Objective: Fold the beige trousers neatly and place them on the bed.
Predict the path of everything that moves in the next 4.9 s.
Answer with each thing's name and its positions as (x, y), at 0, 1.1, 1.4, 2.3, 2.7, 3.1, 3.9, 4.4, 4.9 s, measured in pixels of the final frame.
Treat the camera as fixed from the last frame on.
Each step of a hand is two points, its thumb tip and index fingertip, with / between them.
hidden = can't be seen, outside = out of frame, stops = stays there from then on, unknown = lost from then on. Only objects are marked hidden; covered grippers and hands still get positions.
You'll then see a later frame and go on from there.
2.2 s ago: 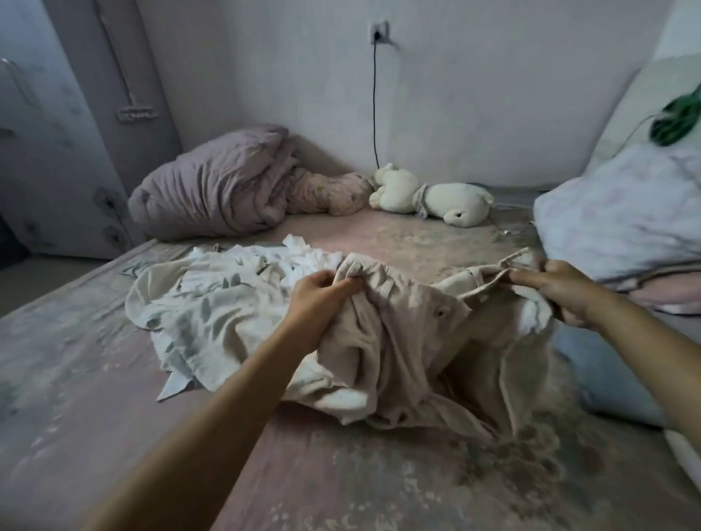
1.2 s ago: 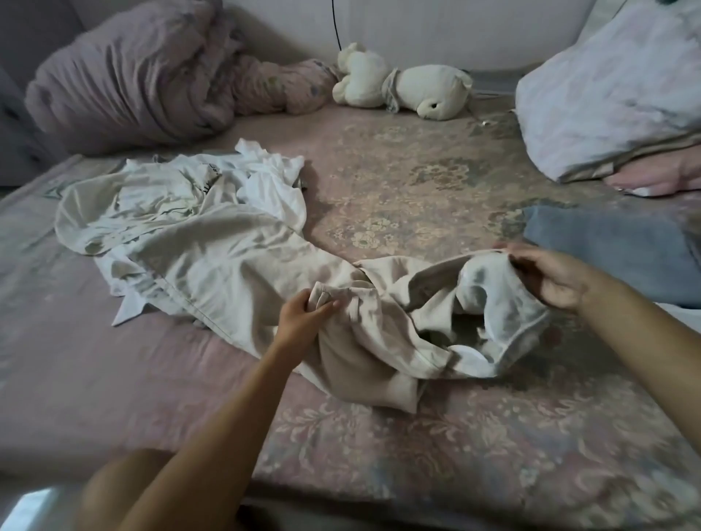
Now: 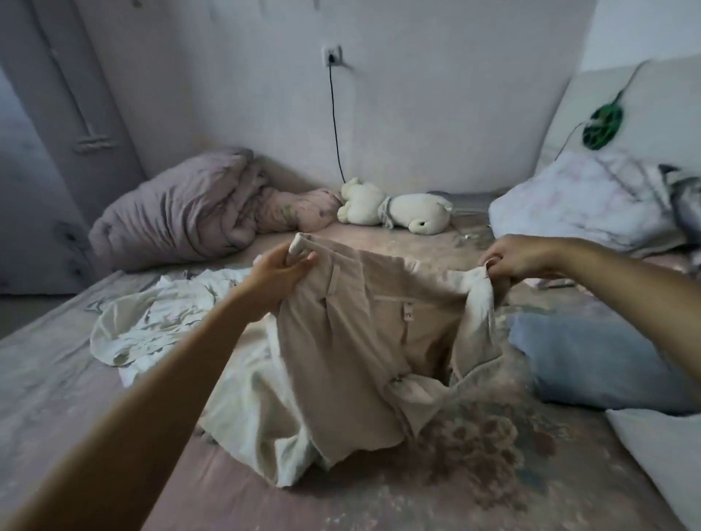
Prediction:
beige trousers: (340, 361) (423, 88) (445, 44) (448, 423) (434, 464) (430, 448) (433, 452) (432, 455) (432, 461)
left hand: (317, 250)/(315, 251) outside outside (339, 308)/(340, 322) (334, 418)/(326, 414) (411, 524)/(412, 505) outside/(410, 530) outside outside
right hand: (488, 271)/(485, 277) outside outside (523, 322)/(541, 329) (523, 433)/(527, 427) (447, 515)/(423, 499) outside outside outside

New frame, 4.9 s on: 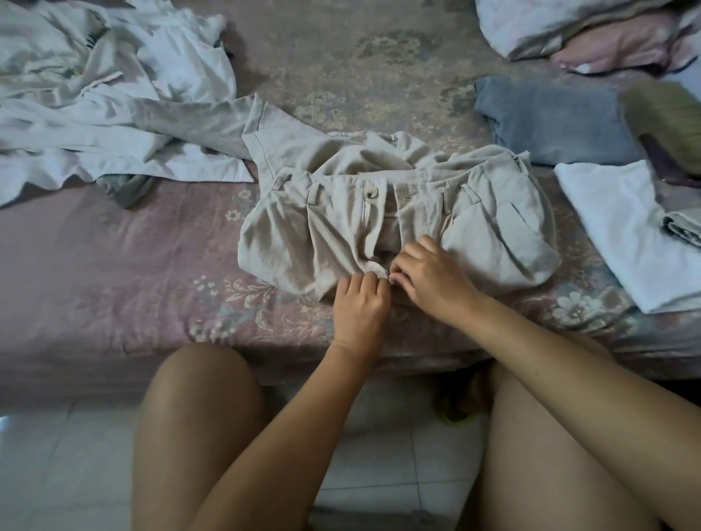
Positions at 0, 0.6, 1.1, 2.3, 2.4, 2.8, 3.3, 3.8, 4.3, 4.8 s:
left hand: (375, 285)/(378, 295) (377, 283)/(382, 288) (385, 286)/(388, 292) (389, 241)/(384, 230) (388, 252)/(372, 257) (390, 279)/(379, 302) (371, 262)/(366, 264) (370, 240)/(363, 249) (391, 264)/(355, 230) (405, 269)/(389, 269)
right hand: (397, 280)/(401, 276) (394, 271)/(392, 271) (392, 270)/(391, 268) (398, 277)/(401, 280) (396, 275)/(398, 276) (392, 270)/(395, 274) (402, 288)/(400, 285) (405, 273)/(399, 269) (438, 216)/(431, 211) (493, 265)/(491, 260)

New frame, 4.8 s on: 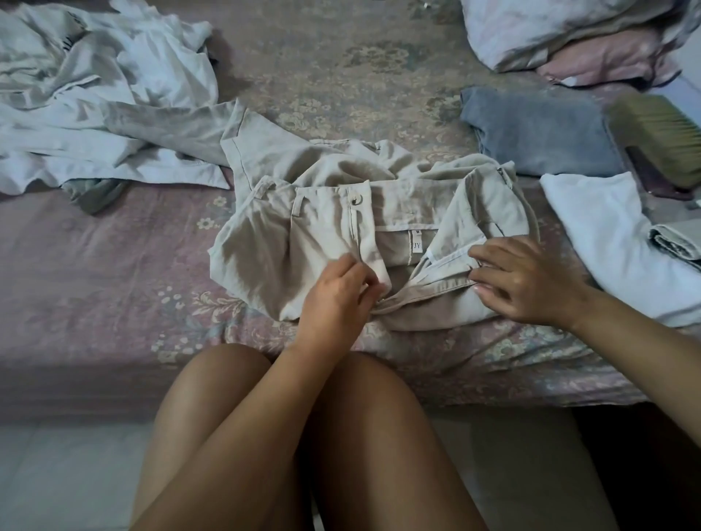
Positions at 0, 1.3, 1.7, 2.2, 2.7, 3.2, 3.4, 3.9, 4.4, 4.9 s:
left hand: (381, 281)/(366, 281) (375, 303)/(371, 300) (363, 308)/(356, 308) (362, 305)/(363, 306) (361, 310)/(364, 312) (354, 262)/(357, 251) (353, 257)/(364, 220) (364, 291)/(342, 301) (360, 297)/(347, 313) (364, 306)/(366, 289)
right hand: (475, 278)/(473, 273) (391, 256)/(374, 256) (393, 302)/(388, 301) (380, 286)/(381, 287) (395, 288)/(392, 295) (395, 290)/(393, 297) (382, 291)/(383, 301) (371, 278)/(373, 278) (384, 305)/(381, 292) (379, 268)/(382, 267)

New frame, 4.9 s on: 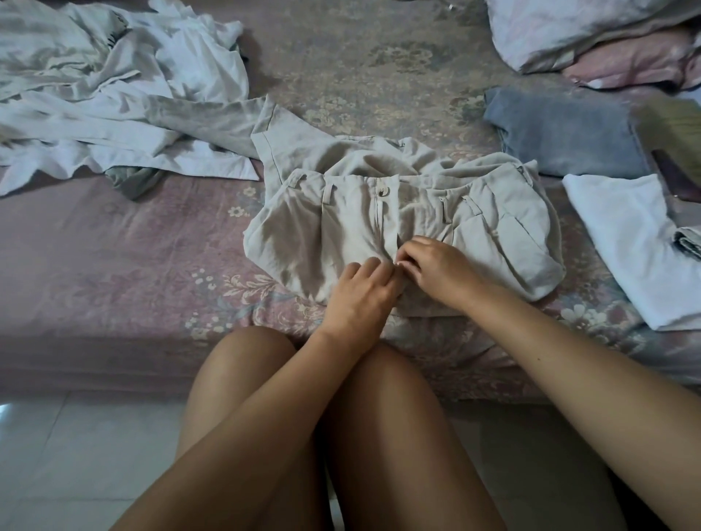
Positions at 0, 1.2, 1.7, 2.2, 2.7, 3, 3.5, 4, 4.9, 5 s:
left hand: (385, 295)/(388, 279) (400, 290)/(409, 251) (420, 297)/(401, 265) (401, 191)/(393, 183) (409, 182)/(406, 189) (402, 187)/(404, 186) (402, 201)/(407, 204) (404, 197)/(400, 196) (418, 183)/(415, 188) (419, 187)/(418, 192)
right hand: (401, 259)/(404, 259) (411, 196)/(417, 201) (400, 181)/(424, 180) (423, 205)/(422, 205) (416, 200)/(411, 192) (426, 204)/(420, 196) (429, 204)/(425, 200) (424, 203)/(417, 216) (425, 202)/(423, 196) (426, 205)/(424, 198)

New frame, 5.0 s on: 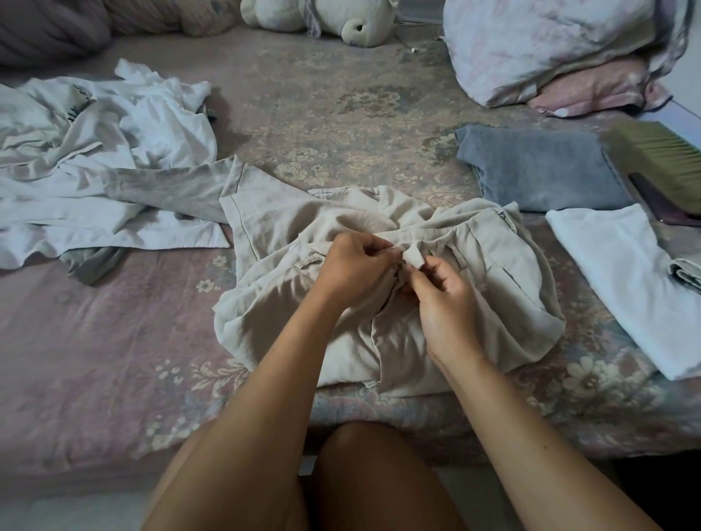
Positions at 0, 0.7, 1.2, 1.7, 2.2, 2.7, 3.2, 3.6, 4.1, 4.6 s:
beige trousers: (387, 287) (386, 286) (390, 295) (390, 294) (387, 290) (385, 292) (425, 211) hidden hidden (384, 28)
left hand: (398, 248)/(397, 253) (389, 242)/(394, 242) (402, 251)/(392, 271) (385, 253)/(379, 262) (314, 255)/(281, 260) (281, 256)/(277, 250) outside unknown
right hand: (407, 267)/(405, 259) (396, 259)/(397, 266) (406, 263)/(404, 270) (403, 267)/(399, 266) (461, 236)/(489, 229) (513, 208)/(524, 209) outside unknown

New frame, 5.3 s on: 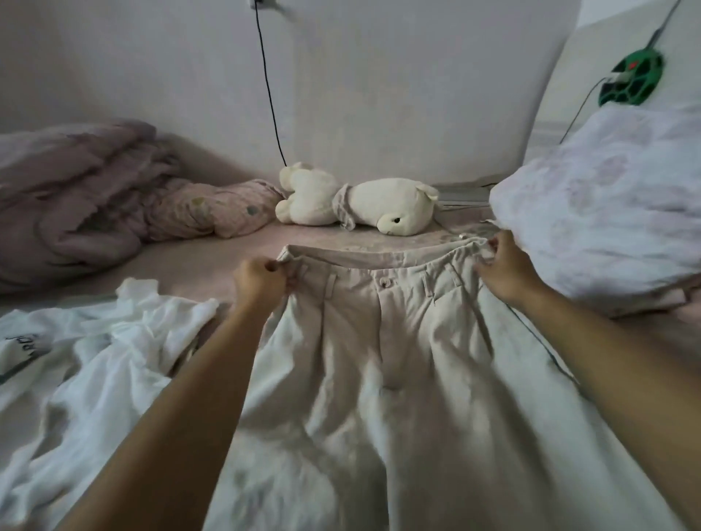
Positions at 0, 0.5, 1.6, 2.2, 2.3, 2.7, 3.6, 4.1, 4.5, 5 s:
beige trousers: (400, 411) (393, 413) outside outside outside outside hidden hidden hidden hidden
left hand: (291, 264)/(288, 281) (337, 302)/(334, 288) outside unknown
right hand: (475, 262)/(486, 250) (428, 307)/(435, 289) outside unknown

